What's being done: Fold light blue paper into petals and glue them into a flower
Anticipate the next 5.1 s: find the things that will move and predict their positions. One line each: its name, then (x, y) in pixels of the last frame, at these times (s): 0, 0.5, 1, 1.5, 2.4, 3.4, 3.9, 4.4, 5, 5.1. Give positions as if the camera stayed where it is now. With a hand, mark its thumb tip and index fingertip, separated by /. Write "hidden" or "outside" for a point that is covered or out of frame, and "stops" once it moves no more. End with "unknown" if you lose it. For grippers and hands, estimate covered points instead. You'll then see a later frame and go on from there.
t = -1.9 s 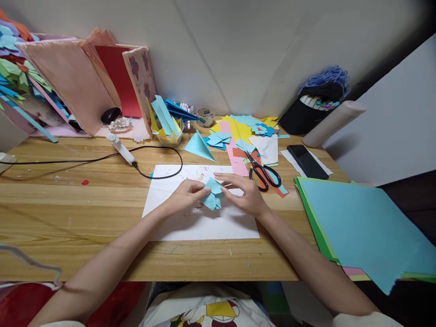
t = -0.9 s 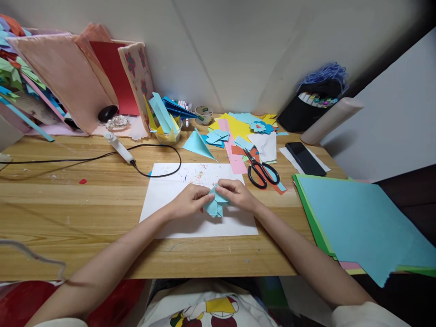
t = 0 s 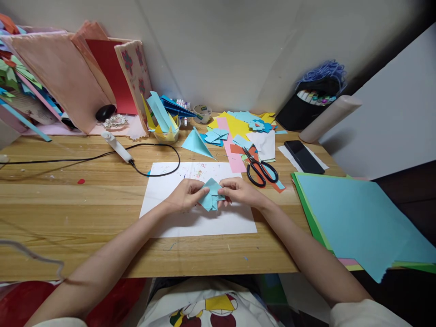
small folded light blue paper petal: (211, 194) (210, 195) (208, 193) (206, 190) (207, 189) (206, 180) (209, 180) (53, 136) (80, 163) (85, 164)
white hot glue gun: (116, 146) (116, 146) (116, 146) (116, 146) (116, 146) (116, 146) (116, 146) (116, 146) (124, 145) (126, 151)
left hand: (213, 190)/(208, 201) (214, 190)/(207, 200) (215, 191)/(208, 194) (212, 187)/(208, 192) (214, 194)/(210, 194) (209, 180)/(207, 187) (208, 178)/(206, 187) (56, 143)/(66, 149) (75, 164)/(79, 172) (80, 165)/(83, 173)
right hand: (217, 192)/(219, 199) (214, 191)/(217, 198) (216, 183)/(225, 197) (211, 190)/(221, 202) (214, 184)/(215, 189) (212, 187)/(215, 174) (222, 182)/(218, 175) (161, 172)/(152, 164) (124, 158)/(125, 158) (129, 165)/(131, 166)

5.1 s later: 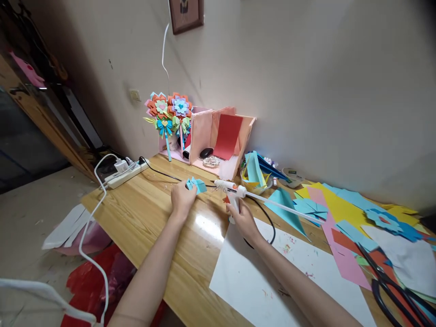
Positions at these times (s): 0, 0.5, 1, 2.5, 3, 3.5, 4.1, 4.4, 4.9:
small folded light blue paper petal: (196, 186) (201, 191) (203, 191) (223, 207) (242, 218) (245, 220) (246, 217) (246, 217) (248, 211)
white hot glue gun: (231, 191) (232, 200) (232, 199) (222, 182) (227, 186) stops
left hand: (194, 186)/(192, 192) (199, 191)/(198, 196) (199, 190)/(197, 196) (223, 204)/(221, 211) (245, 216)/(241, 220) (247, 218)/(246, 224) (254, 227)/(248, 218) (251, 226)/(245, 222) (251, 218)/(248, 215)
right hand: (228, 202)/(225, 202) (229, 212)/(225, 214) (230, 212)/(225, 212) (219, 193)/(219, 187) (252, 219)/(245, 218) (251, 220)/(249, 223) (252, 218)/(253, 223) (250, 220)/(253, 224) (252, 216)/(250, 223)

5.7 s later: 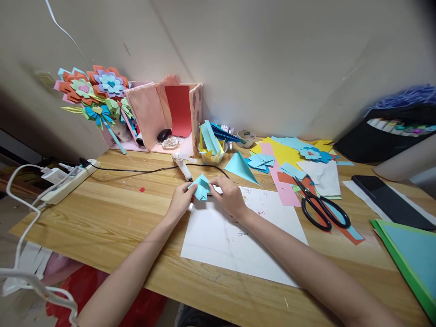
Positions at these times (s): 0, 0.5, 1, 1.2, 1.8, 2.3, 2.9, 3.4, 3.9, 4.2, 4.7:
small folded light blue paper petal: (201, 188) (182, 179) (147, 179) (147, 178) (158, 183) (158, 183) (159, 183) (157, 182) stops
white hot glue gun: (182, 165) (182, 165) (179, 163) (183, 164) (183, 176) stops
left hand: (199, 184)/(201, 188) (177, 177)/(178, 184) (143, 178)/(144, 182) (140, 179)/(142, 182) (152, 182)/(152, 187) (151, 182)/(151, 185) (151, 182)/(151, 186) (150, 182)/(150, 185) stops
right hand: (212, 186)/(209, 187) (204, 181)/(202, 179) (178, 169)/(177, 169) (182, 170)/(185, 175) (184, 186)/(185, 190) (184, 186)/(183, 189) (185, 186)/(184, 188) (184, 187)/(185, 191) (184, 187)/(187, 193) stops

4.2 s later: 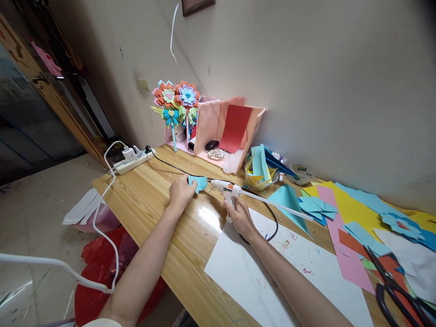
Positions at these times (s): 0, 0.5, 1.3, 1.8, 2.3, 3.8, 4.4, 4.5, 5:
small folded light blue paper petal: (198, 183) (198, 183) (209, 190) (226, 201) (233, 206) stops
white hot glue gun: (228, 190) (227, 190) (225, 173) stops
left hand: (193, 181)/(192, 185) (192, 180)/(190, 183) (209, 186)/(207, 191) (228, 196)/(227, 198) (234, 201)/(234, 205) (237, 204)/(233, 200) (232, 206)/(230, 203) stops
right hand: (225, 200)/(223, 205) (224, 200)/(224, 208) (221, 176)/(221, 178) (242, 200)/(235, 204) (240, 204)/(239, 206) stops

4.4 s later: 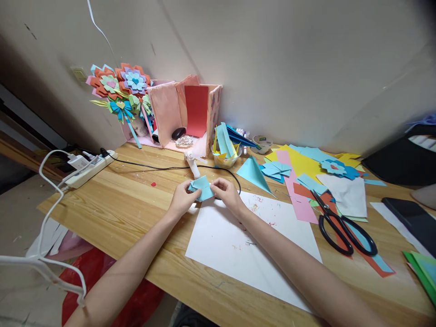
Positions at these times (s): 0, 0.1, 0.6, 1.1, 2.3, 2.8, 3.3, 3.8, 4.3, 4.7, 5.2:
small folded light blue paper petal: (202, 189) (201, 189) (202, 189) (200, 184) (203, 185) (291, 172) (293, 182) stops
creased light blue paper square: (252, 173) (252, 173) (252, 173) (252, 173) (252, 173) (252, 173) (252, 173) (252, 173) (252, 173) (272, 159) (254, 210)
left hand: (202, 190)/(201, 188) (202, 191)/(201, 188) (203, 189)/(201, 186) (203, 185)/(200, 182) (201, 184)/(199, 180) (201, 179)/(198, 177) (259, 196)/(255, 191) (246, 178)/(244, 182) (229, 184)/(231, 183) (227, 181)/(229, 177) (248, 194)/(244, 193)
right hand: (210, 185)/(212, 188) (210, 186)/(212, 189) (210, 186)/(212, 188) (212, 187)/(212, 187) (213, 183)/(213, 186) (297, 180)/(294, 180) (296, 189)/(297, 195) (330, 187)/(334, 194) (269, 181)/(276, 174) (288, 173)/(286, 176) (285, 216)/(284, 226)

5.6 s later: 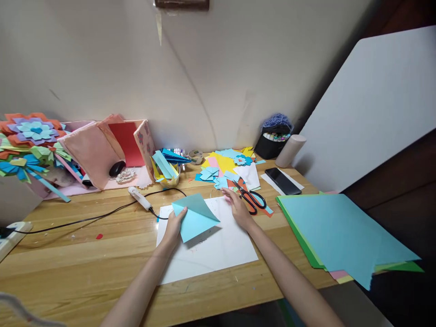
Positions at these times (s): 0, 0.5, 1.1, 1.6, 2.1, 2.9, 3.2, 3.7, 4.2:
creased light blue paper square: (195, 216) (196, 214) (199, 213) (203, 209) (204, 210) (205, 212) stops
left hand: (188, 207)/(187, 206) (191, 205)/(188, 205) (196, 211)/(197, 209) (194, 207)/(200, 203) (204, 215)/(200, 210) (201, 211)/(200, 208) stops
right hand: (229, 198)/(222, 188) (225, 203)/(216, 193) (217, 219)/(214, 222) (217, 206)/(221, 214) (216, 206)/(217, 209) (217, 205)/(224, 209) (216, 206)/(223, 210) (218, 206)/(221, 201) (217, 207)/(221, 205)

